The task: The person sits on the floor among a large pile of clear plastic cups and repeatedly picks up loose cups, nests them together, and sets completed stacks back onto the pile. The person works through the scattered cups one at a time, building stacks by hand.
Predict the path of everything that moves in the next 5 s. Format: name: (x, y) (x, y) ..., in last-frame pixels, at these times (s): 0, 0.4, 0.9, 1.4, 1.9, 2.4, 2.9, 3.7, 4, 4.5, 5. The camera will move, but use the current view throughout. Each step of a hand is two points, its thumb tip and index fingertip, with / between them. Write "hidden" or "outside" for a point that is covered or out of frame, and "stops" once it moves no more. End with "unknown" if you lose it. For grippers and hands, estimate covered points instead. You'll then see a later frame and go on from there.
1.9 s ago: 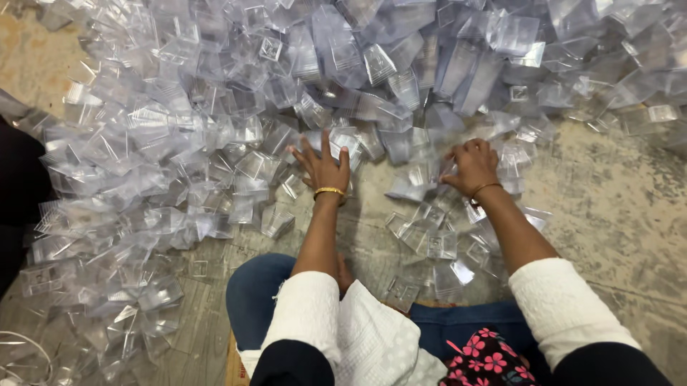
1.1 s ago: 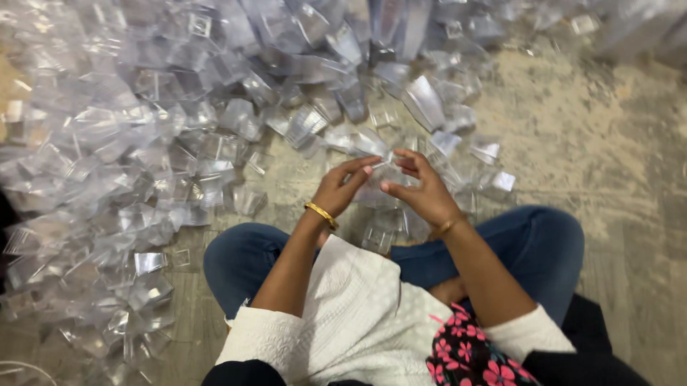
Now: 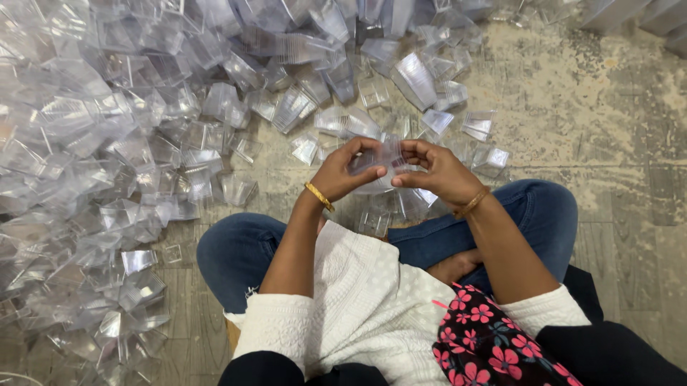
tall stack of clear plastic cups: (374, 172) (364, 162) (363, 154) (361, 153) (358, 149) (350, 149) (363, 159) (374, 170) (345, 159) (353, 160) (358, 168)
left hand: (383, 173)/(380, 149) (373, 163)/(374, 128) (368, 155)/(369, 123) (369, 151)/(365, 115) (365, 150)/(360, 114) (352, 134)/(352, 117) (375, 155)/(372, 125) (391, 170)/(387, 131) (346, 141)/(338, 127) (359, 141)/(351, 125) (357, 138)/(369, 149)
right hand: (397, 180)/(396, 147) (440, 162)/(444, 134) (420, 192)/(432, 164) (423, 185)/(439, 147) (428, 153)/(429, 140) (382, 227)/(376, 218) (394, 162)/(382, 154) (401, 178)/(401, 168) (407, 201)/(410, 195) (426, 146)/(417, 144) (410, 161)/(401, 153)

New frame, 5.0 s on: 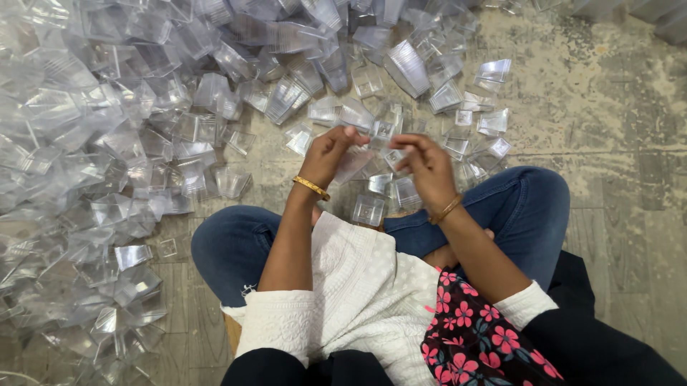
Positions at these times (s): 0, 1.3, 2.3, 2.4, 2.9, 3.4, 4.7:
tall stack of clear plastic cups: (352, 161) (366, 187) (332, 147) (334, 144) (344, 158) (351, 171) (350, 174)
left hand: (350, 130)/(363, 141) (381, 165)/(386, 158) (327, 119)/(324, 119) (329, 120)/(325, 119) (350, 138)/(338, 140) (358, 141)/(359, 153) (353, 142)/(354, 148)
right hand: (404, 152)/(395, 145) (379, 164)/(377, 162) (390, 166)/(385, 148) (398, 165)/(403, 153) (417, 178)/(420, 158) (395, 160)/(393, 150) (413, 129)/(415, 118)

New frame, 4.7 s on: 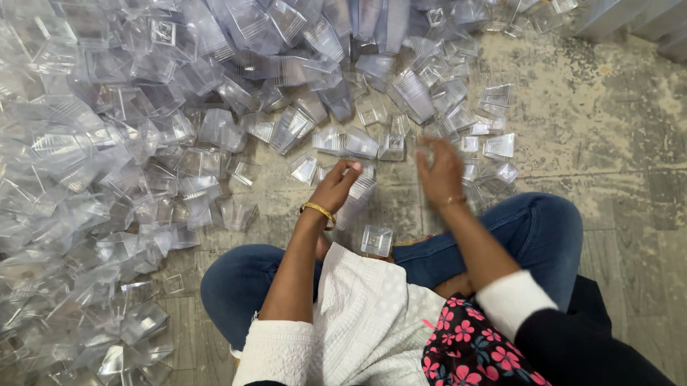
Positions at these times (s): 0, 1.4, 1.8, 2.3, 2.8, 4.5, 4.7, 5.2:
tall stack of clear plastic cups: (355, 199) (367, 207) (361, 200) (361, 204) (373, 200) (578, 142) (600, 108) (602, 58)
left hand: (358, 167)/(358, 172) (374, 176)/(377, 168) (363, 164)/(363, 156) (361, 159)/(370, 155) (371, 165)/(379, 147) (337, 163)/(339, 148) (290, 144)/(289, 126) (304, 144)/(298, 125)
right hand: (418, 153)/(420, 142) (466, 132)/(465, 126) (506, 117)/(503, 118) (448, 179)/(446, 178) (398, 155)/(390, 157) (583, 139)/(578, 137) (641, 93)/(608, 110) (472, 143)/(478, 125)

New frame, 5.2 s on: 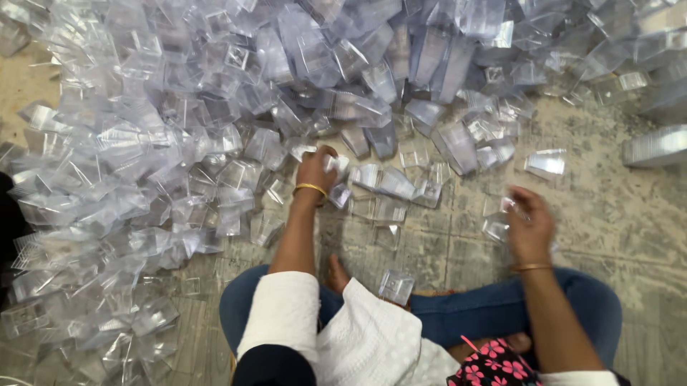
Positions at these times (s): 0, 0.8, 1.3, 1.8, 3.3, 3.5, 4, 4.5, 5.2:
stack of clear plastic cups: (333, 166) (386, 206) (387, 201) (382, 199) (379, 206) (385, 216) (392, 207) (398, 199) (392, 202)
left hand: (338, 170)/(336, 151) (377, 208)/(367, 185) (374, 203)/(364, 183) (379, 203)/(370, 178) (358, 186)/(373, 170) (367, 194)/(383, 175) (389, 200)/(388, 182) (404, 217)/(394, 170) (402, 211)/(390, 172)
right hand: (508, 201)/(517, 184) (392, 228)/(401, 188) (393, 220)/(394, 194) (435, 220)/(444, 200) (425, 228)/(430, 194) (406, 224)/(406, 190) (416, 223)/(410, 197) (421, 206)/(418, 185) (441, 215)/(443, 196)

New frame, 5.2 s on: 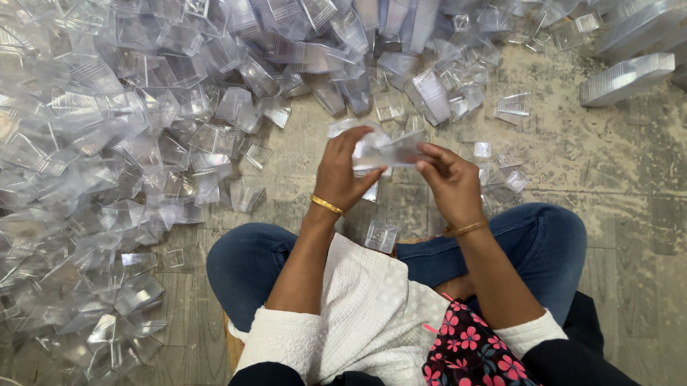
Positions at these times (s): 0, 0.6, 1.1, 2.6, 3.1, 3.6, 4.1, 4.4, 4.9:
stack of clear plastic cups: (371, 153) (341, 137) (373, 159) (362, 175) (364, 182) (382, 188) (387, 189) (336, 154) (332, 148)
short stack of clear plastic cups: (429, 96) (429, 96) (429, 96) (429, 96) (429, 96) (429, 96) (429, 96) (437, 123) (445, 155)
left hand: (382, 166)/(367, 127) (365, 145)/(334, 114) (391, 180)/(375, 137) (356, 150)/(352, 150) (362, 158)/(356, 160) (384, 164)/(388, 156) (384, 161)/(392, 146) (316, 127)/(326, 121) (306, 123)/(317, 116)
right hand: (420, 169)/(421, 150) (377, 192)/(388, 187) (408, 157)/(399, 148) (470, 123)/(496, 106) (448, 143)/(450, 122) (437, 166)/(442, 159) (401, 150)/(398, 143) (396, 128)/(372, 89) (438, 171)/(454, 160)

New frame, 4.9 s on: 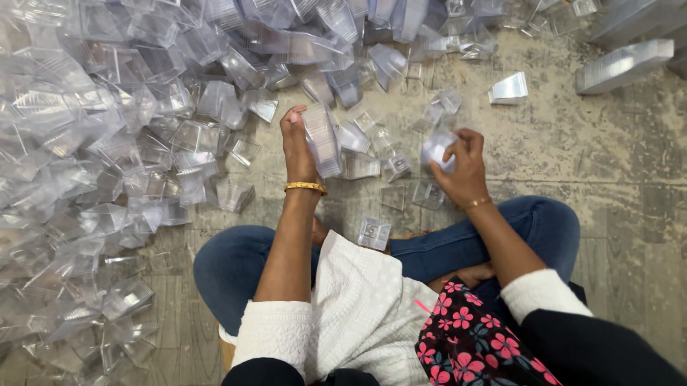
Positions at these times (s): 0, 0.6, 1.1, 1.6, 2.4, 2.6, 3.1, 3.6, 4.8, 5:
stack of clear plastic cups: (321, 142) (335, 152) (380, 201) (369, 171) (354, 172) (369, 192) (382, 198) (504, 142) hidden hidden
short stack of clear plastic cups: (438, 150) (451, 162) (438, 174) hidden hidden hidden hidden hidden hidden hidden
clear square plastic cup: (509, 89) (509, 89) (509, 89) (509, 89) (509, 89) (509, 89) (509, 89) (509, 89) (466, 88) (417, 123)
left hand: (293, 116)/(305, 108) (319, 121)/(327, 118) (393, 173)/(403, 161) (343, 132)/(363, 117) (324, 127)/(357, 128) (361, 144)/(384, 155) (368, 149)/(401, 149) (337, 145)/(354, 138) (321, 160)/(325, 154) (328, 161)/(327, 152)
right hand: (431, 162)/(446, 151) (448, 170)/(466, 142) (442, 176)/(433, 171) (399, 199)/(392, 181) (444, 173)/(468, 155) (455, 174)/(455, 166) (423, 187)/(423, 141) (526, 151)/(521, 124) (451, 96)/(460, 76) (421, 126)/(426, 107)

